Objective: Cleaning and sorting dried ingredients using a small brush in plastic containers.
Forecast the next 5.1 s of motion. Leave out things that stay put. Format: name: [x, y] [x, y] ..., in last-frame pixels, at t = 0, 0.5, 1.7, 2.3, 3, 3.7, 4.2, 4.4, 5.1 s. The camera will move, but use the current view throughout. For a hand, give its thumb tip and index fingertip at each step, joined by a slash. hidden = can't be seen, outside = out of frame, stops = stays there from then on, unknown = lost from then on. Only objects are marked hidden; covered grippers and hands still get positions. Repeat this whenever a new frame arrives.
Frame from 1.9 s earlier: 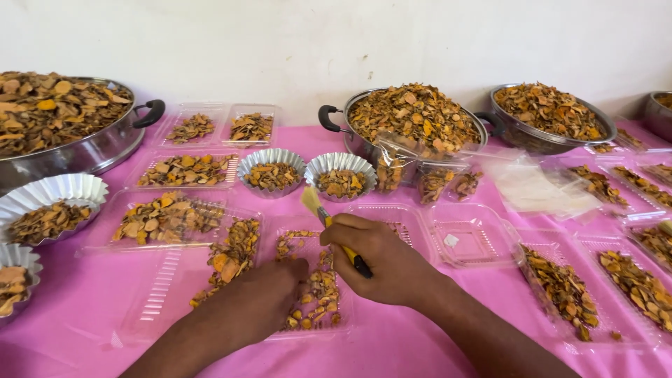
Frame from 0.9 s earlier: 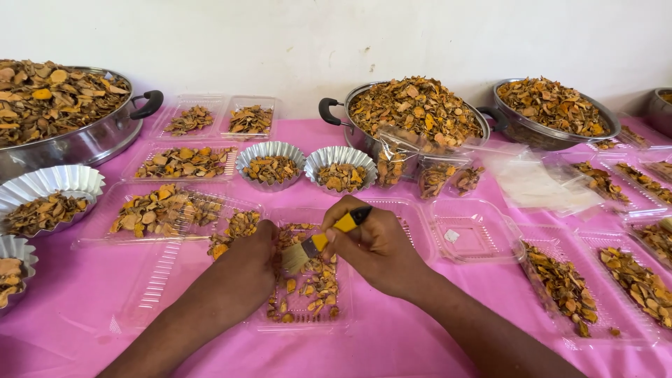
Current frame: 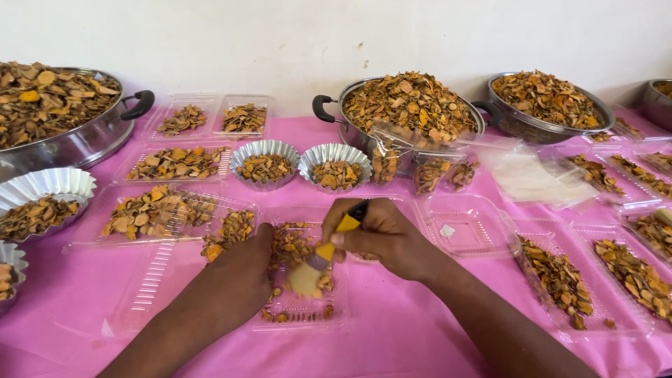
small yellow-handled brush: [329, 248] [345, 208] [344, 214] [342, 216] [338, 218] [343, 222] [354, 208] [360, 219] [350, 225]
small dried orange-brown slice: hidden hidden hidden hidden hidden [271, 210] [279, 216] [282, 220] [321, 215]
left hand: [283, 277]/[270, 257] [310, 257]/[296, 245] [263, 283]/[278, 261] [279, 270]/[286, 268] [274, 278]/[292, 273] [275, 217]/[266, 235] [282, 223]/[264, 243] [277, 226]/[269, 246] [271, 235]/[288, 243]
right hand: [334, 240]/[325, 243] [351, 197]/[348, 199] [344, 207]/[344, 214] [340, 212]/[340, 218] [338, 218]/[334, 218] [355, 226]/[336, 219] [366, 211]/[348, 209] [365, 221]/[348, 218] [362, 227]/[343, 226]

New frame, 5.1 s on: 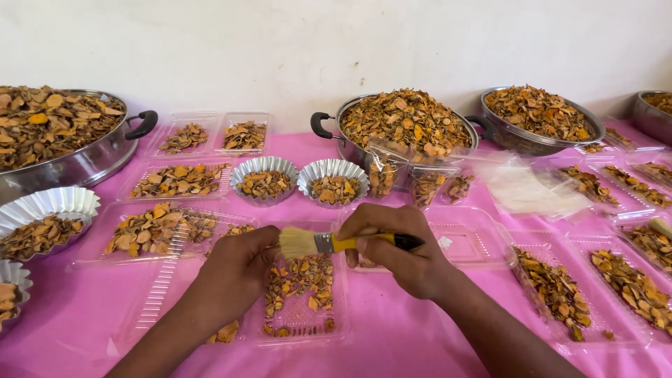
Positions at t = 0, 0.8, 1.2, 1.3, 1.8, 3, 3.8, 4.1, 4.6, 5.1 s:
small yellow-handled brush: [349, 243] [408, 177] [378, 198] [347, 222] [331, 253] [333, 257] [351, 228] [354, 234] [352, 233] [348, 231]
small dried orange-brown slice: [321, 231] [366, 225] hidden hidden hidden hidden hidden hidden hidden hidden
small dried orange-brown slice: hidden hidden hidden hidden hidden hidden hidden [283, 258] [283, 251] [277, 244]
left hand: [272, 252]/[288, 260] [352, 236]/[365, 230] [319, 248]/[331, 233] [307, 255]/[311, 256] [309, 290]/[300, 283] [292, 294]/[289, 281] [285, 268]/[293, 280] [293, 271]/[274, 281] [281, 264]/[271, 274] [283, 258]/[272, 272]
right hand: [361, 244]/[341, 243] [412, 175]/[398, 169] [375, 204]/[364, 194] [339, 235]/[332, 231] [328, 251]/[322, 259] [326, 258]/[327, 264] [371, 223]/[353, 218] [372, 231]/[352, 226] [363, 228]/[349, 229] [367, 228]/[345, 226]

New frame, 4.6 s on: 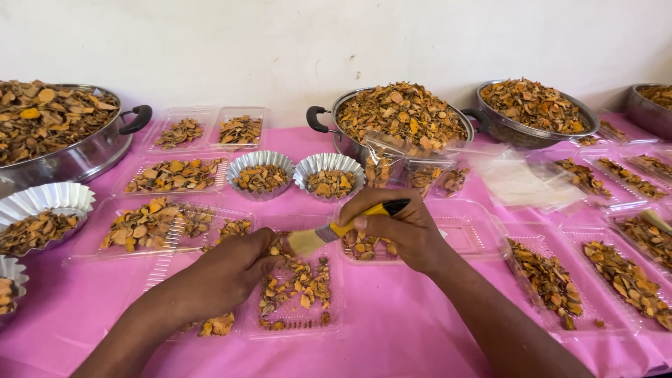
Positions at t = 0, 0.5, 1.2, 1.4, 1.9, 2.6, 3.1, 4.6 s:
small yellow-handled brush: [344, 226] [340, 224] [340, 230] [348, 213] [348, 229] [342, 230] [421, 151] [333, 252]
small dried orange-brown slice: [277, 245] [271, 238] [261, 228] [263, 228] [269, 238] [324, 225] [360, 217] hidden
left hand: [276, 258]/[266, 267] [277, 251]/[267, 266] [273, 238]/[257, 256] [274, 239]/[258, 254] [281, 245]/[273, 261] [276, 267]/[286, 268] [355, 239]/[354, 234] [298, 301]/[313, 253]
right hand: [355, 221]/[341, 222] [359, 220]/[337, 218] [354, 224]/[337, 225] [369, 210]/[349, 204] [357, 222]/[344, 225] [360, 225]/[340, 223] [429, 144]/[416, 145] [320, 251]/[323, 260]

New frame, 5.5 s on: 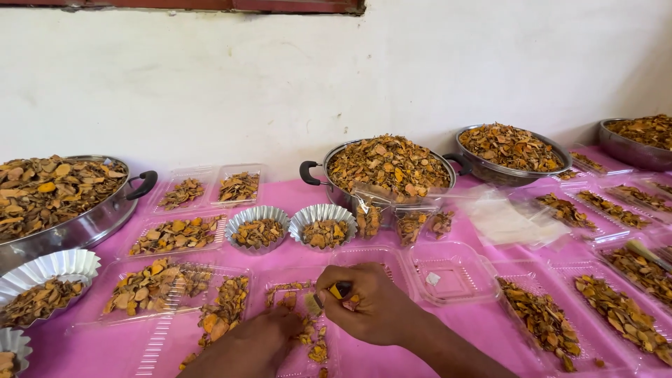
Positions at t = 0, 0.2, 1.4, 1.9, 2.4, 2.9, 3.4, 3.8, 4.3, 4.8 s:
small yellow-handled brush: [328, 296] [328, 293] [334, 258] [302, 302] [307, 292] [306, 290] [308, 287] [308, 286] [336, 272] [327, 279]
small dried orange-brown slice: hidden hidden [280, 303] [283, 312] [289, 306] [294, 305] [297, 300] [293, 298] [263, 282] [261, 285]
left hand: [304, 372]/[309, 333] [289, 325]/[300, 324] [289, 312]/[283, 322] [293, 320]/[273, 330] [285, 312]/[281, 325] [294, 309]/[283, 327] [295, 307]/[284, 324] [291, 302]/[288, 321] [261, 289]/[252, 303] [264, 284]/[257, 302]
right hand: [317, 294]/[320, 304] [318, 290]/[319, 298] [336, 267]/[317, 260] [292, 322]/[281, 312] [293, 309]/[288, 299] [292, 304]/[292, 299] [296, 299]/[298, 296] [292, 305]/[294, 296] [343, 257]/[323, 263] [337, 262]/[315, 273]

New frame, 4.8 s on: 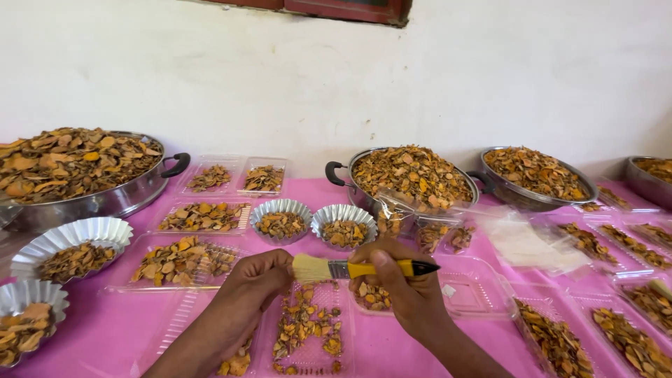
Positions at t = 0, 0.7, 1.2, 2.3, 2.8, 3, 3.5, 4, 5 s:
small yellow-handled brush: [363, 270] [350, 275] [340, 288] [346, 280] [365, 283] [367, 280] [364, 285] [342, 274] [365, 257]
small dried orange-brown slice: [293, 270] [320, 275] [317, 284] [316, 282] [297, 264] [297, 265] [300, 262] [320, 276] hidden
left hand: [295, 269]/[288, 286] [311, 275]/[317, 287] [314, 294]/[319, 294] [310, 285]/[303, 296] [297, 262]/[282, 286] [295, 263]/[286, 285] [297, 261]/[287, 285] [319, 281]/[302, 302] [330, 350]/[333, 348]
right hand: [375, 255]/[350, 264] [331, 282]/[332, 278] [340, 297]/[322, 286] [340, 297]/[331, 280] [366, 286]/[348, 271] [365, 277]/[349, 267] [363, 285]/[351, 269] [323, 287]/[318, 269] [355, 271]/[347, 263]

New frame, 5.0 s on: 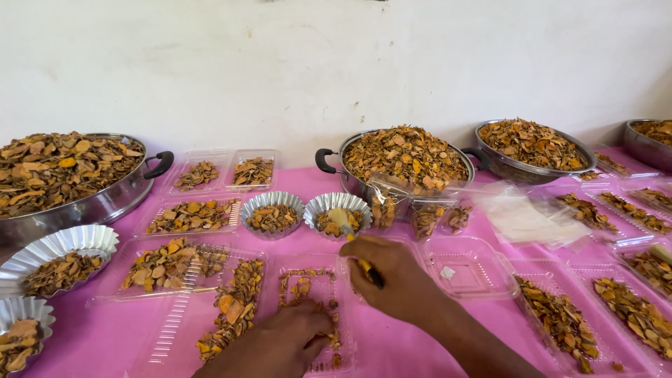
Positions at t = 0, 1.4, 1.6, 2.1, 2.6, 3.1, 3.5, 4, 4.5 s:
small yellow-handled brush: [357, 249] [341, 270] [337, 276] [339, 273] [359, 252] [342, 308] [329, 279] [370, 256] [351, 275]
round dried orange slice: hidden [319, 280] [315, 277] [315, 273] [294, 263] [284, 259] [304, 276] [312, 268] [294, 258]
left hand: [327, 345]/[331, 343] [312, 284]/[305, 300] [307, 279]/[301, 295] [308, 276]/[299, 294] [286, 273]/[280, 282] [280, 269]/[271, 280] [302, 280]/[291, 292] [305, 275]/[298, 290] [291, 261]/[292, 278]
right hand: [347, 264]/[339, 256] [324, 277]/[326, 288] [316, 290]/[318, 287] [318, 282]/[322, 289] [353, 255]/[341, 236] [329, 305]/[317, 309] [320, 301]/[307, 282] [359, 255]/[345, 248] [349, 277]/[324, 266]

